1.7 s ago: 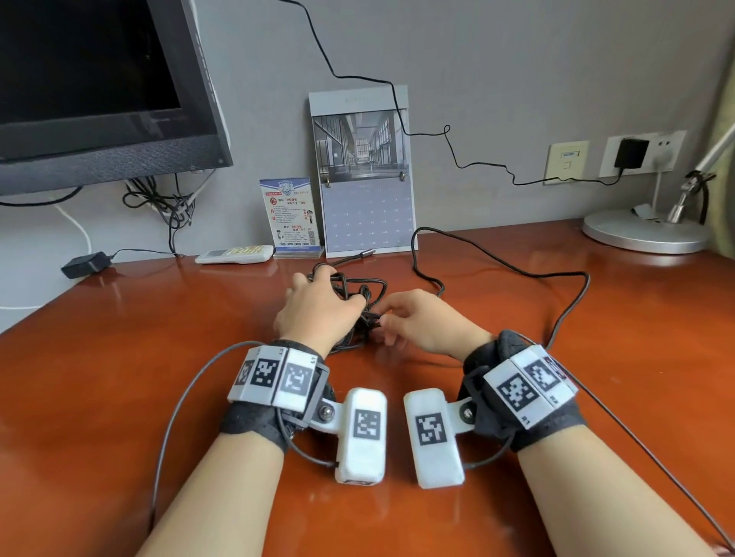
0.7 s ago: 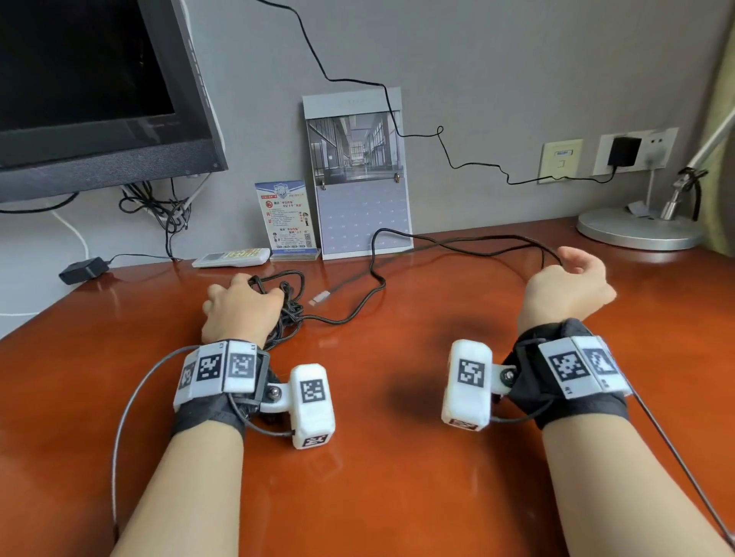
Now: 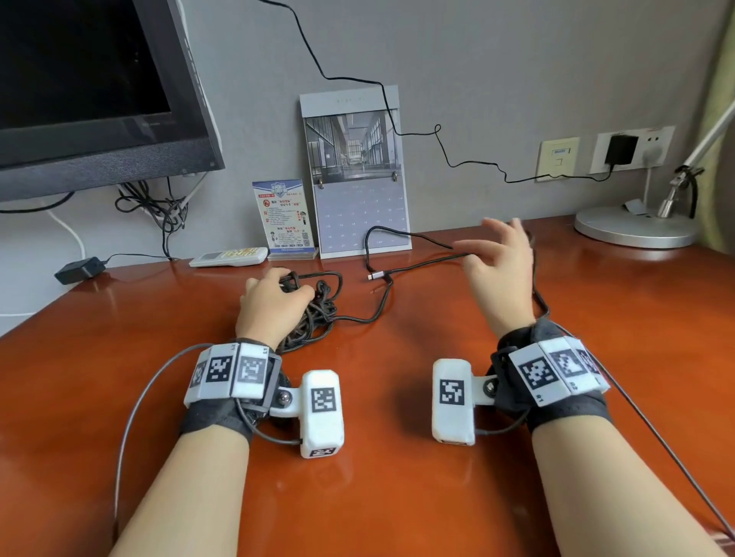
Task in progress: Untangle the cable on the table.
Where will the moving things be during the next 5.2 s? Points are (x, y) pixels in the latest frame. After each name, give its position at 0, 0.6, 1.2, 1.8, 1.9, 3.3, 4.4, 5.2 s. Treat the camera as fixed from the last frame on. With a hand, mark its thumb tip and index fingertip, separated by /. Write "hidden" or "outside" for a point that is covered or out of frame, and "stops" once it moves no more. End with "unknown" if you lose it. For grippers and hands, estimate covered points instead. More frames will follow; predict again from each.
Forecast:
tangled black cable: (315, 312) (350, 311) (379, 312) (377, 317) (376, 318) (393, 321) stops
left hand: (307, 287)/(290, 268) (340, 274)/(333, 269) (355, 294)/(364, 270) (361, 291)/(355, 286) (362, 294)/(359, 283) (358, 290)/(358, 315) (359, 288)/(371, 271) (362, 266)/(375, 290)
right hand: (470, 255)/(450, 243) (401, 305)/(395, 307) (460, 265)/(439, 264) (407, 269)/(404, 271) (404, 269)/(393, 256) (414, 285)/(411, 275) (398, 281)/(391, 285) (402, 290)/(416, 288)

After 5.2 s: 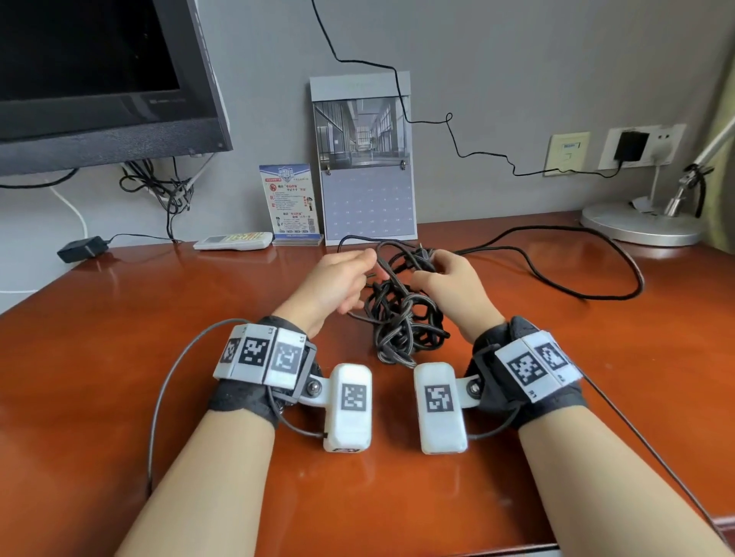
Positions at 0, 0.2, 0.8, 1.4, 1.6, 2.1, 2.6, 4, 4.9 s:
tangled black cable: (404, 308) (411, 297) (426, 294) (454, 288) (452, 290) (469, 277) (451, 285) (453, 285) (455, 280)
left hand: (372, 252)/(384, 276) (340, 244)/(348, 250) (338, 268)/(351, 275) (300, 234)/(278, 267) (322, 243)/(343, 274) (263, 243)/(251, 220) (321, 222)/(314, 190) (248, 247)/(238, 253) (367, 213)/(386, 223)
right hand: (411, 277)/(425, 276) (422, 260)/(437, 264) (445, 258)/(453, 257) (480, 258)/(487, 256) (476, 258)/(483, 253) (492, 246)/(505, 248) (464, 247)/(472, 243) (479, 252)/(489, 250) (485, 251)/(493, 243)

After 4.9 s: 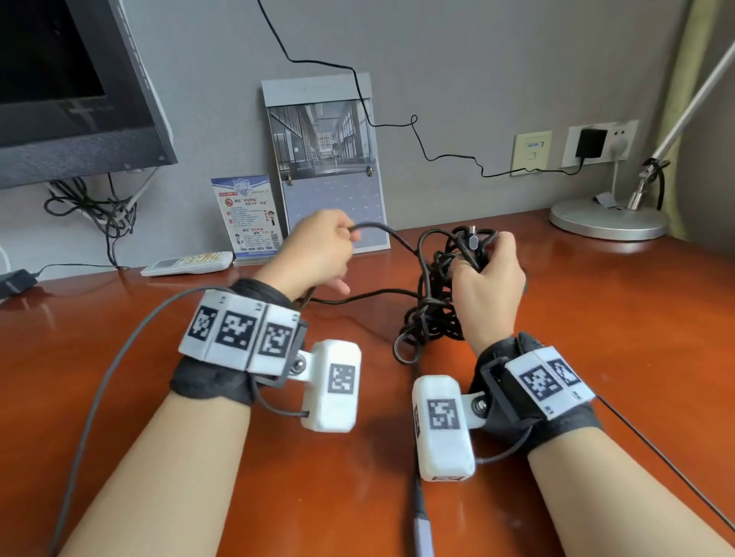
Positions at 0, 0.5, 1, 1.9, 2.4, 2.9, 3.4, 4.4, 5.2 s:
tangled black cable: (438, 296) (482, 287) (482, 292) (455, 284) (454, 287) (465, 293) (434, 298) (457, 294) (391, 291)
left hand: (335, 228)/(357, 238) (184, 211)/(183, 208) (114, 215)/(110, 210) (412, 271)/(431, 268) (365, 192)/(326, 230) (168, 214)/(136, 240) (378, 284)/(377, 279) (208, 227)/(214, 205) (356, 246)/(363, 268)
right hand: (466, 262)/(474, 254) (531, 266)/(548, 258) (533, 270)/(547, 262) (488, 250)/(503, 240) (490, 255)/(504, 247) (506, 265)/(518, 257) (470, 260)/(481, 253) (489, 277)/(501, 269) (415, 244)/(415, 238)

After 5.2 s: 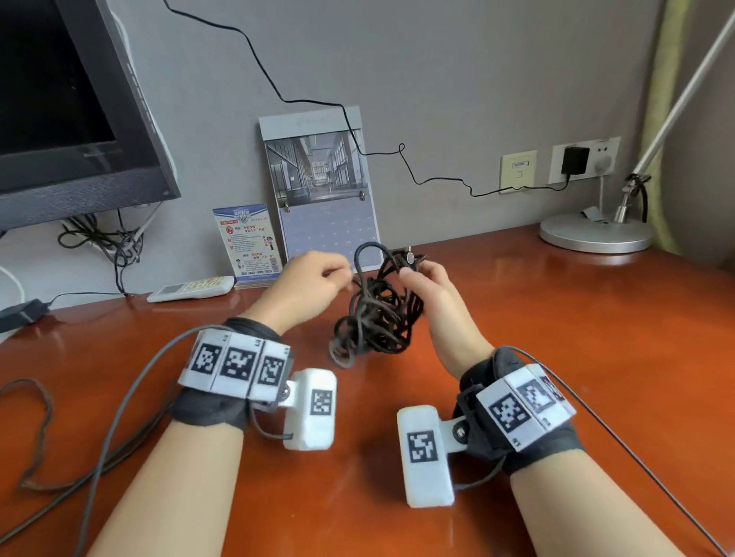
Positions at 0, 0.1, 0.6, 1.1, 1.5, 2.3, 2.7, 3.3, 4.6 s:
tangled black cable: (379, 312) (363, 303) (357, 289) (380, 297) (365, 305) (356, 343) (350, 336) stops
left hand: (345, 271)/(352, 292) (326, 259)/(335, 277) (322, 250)/(337, 267) (373, 275)/(386, 293) (340, 298)/(357, 308) (350, 315)/(371, 316) (340, 311)/(351, 306) (339, 310)/(355, 311) (326, 308)/(345, 305)
right hand: (400, 267)/(401, 261) (413, 262)/(412, 254) (368, 305)/(374, 295) (397, 270)/(396, 255) (386, 308)/(384, 318) (374, 324)/(371, 331) (415, 307)/(402, 312) (388, 300)/(387, 316) (430, 270)/(425, 272)

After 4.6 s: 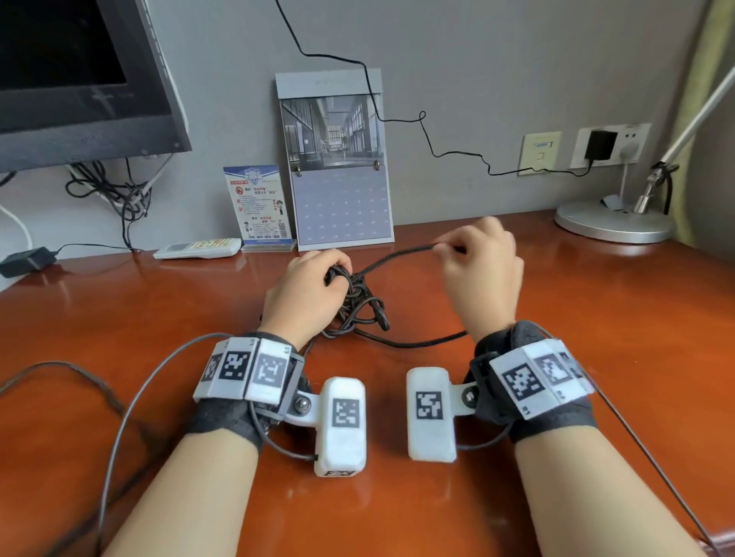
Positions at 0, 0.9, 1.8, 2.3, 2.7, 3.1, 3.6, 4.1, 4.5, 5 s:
tangled black cable: (355, 304) (355, 301) (369, 305) (362, 312) (365, 324) (368, 326) (365, 315) (366, 324) (366, 326) (353, 321)
left hand: (336, 271)/(354, 270) (338, 270)/(354, 269) (352, 274)/(367, 271) (345, 277)/(367, 278) (353, 288)/(373, 289) (358, 289)/(377, 292) (347, 280)/(368, 280) (351, 288)/(370, 290) (354, 289)/(371, 291) (342, 285)/(361, 285)
right hand: (444, 240)/(439, 242) (401, 249)/(399, 262) (389, 265)/(394, 274) (508, 214)/(502, 217) (418, 248)/(423, 185) (396, 288)/(399, 286) (452, 231)/(446, 238) (463, 249)/(452, 228) (398, 296)/(388, 297) (528, 234)/(510, 228)

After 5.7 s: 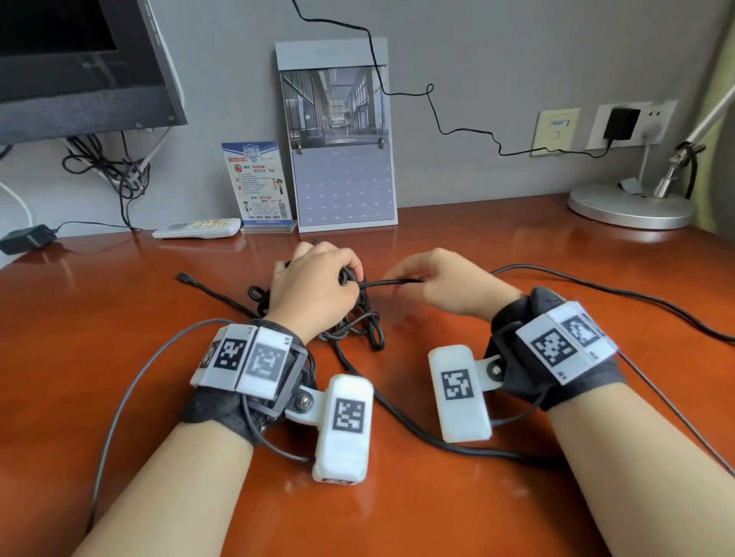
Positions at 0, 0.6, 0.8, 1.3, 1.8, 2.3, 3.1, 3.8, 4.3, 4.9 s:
tangled black cable: (357, 312) (357, 301) (344, 299) (353, 308) (367, 299) (354, 306) (353, 304) (358, 305) (371, 301) (378, 293)
left hand: (347, 275)/(364, 276) (343, 267)/(360, 267) (329, 265)/(347, 264) (340, 271)/(356, 273) (350, 262)/(369, 264) (337, 270)/(356, 275) (335, 268)/(355, 272) (345, 269)/(362, 269) (359, 267)/(376, 268) (376, 267)/(392, 261)
right hand: (393, 287)/(380, 283) (435, 239)/(417, 240) (527, 219)/(509, 212) (405, 275)/(389, 262) (449, 220)/(437, 227) (478, 241)/(459, 234) (512, 224)/(502, 225) (422, 244)/(415, 250) (497, 221)/(480, 221) (389, 245)/(388, 256)

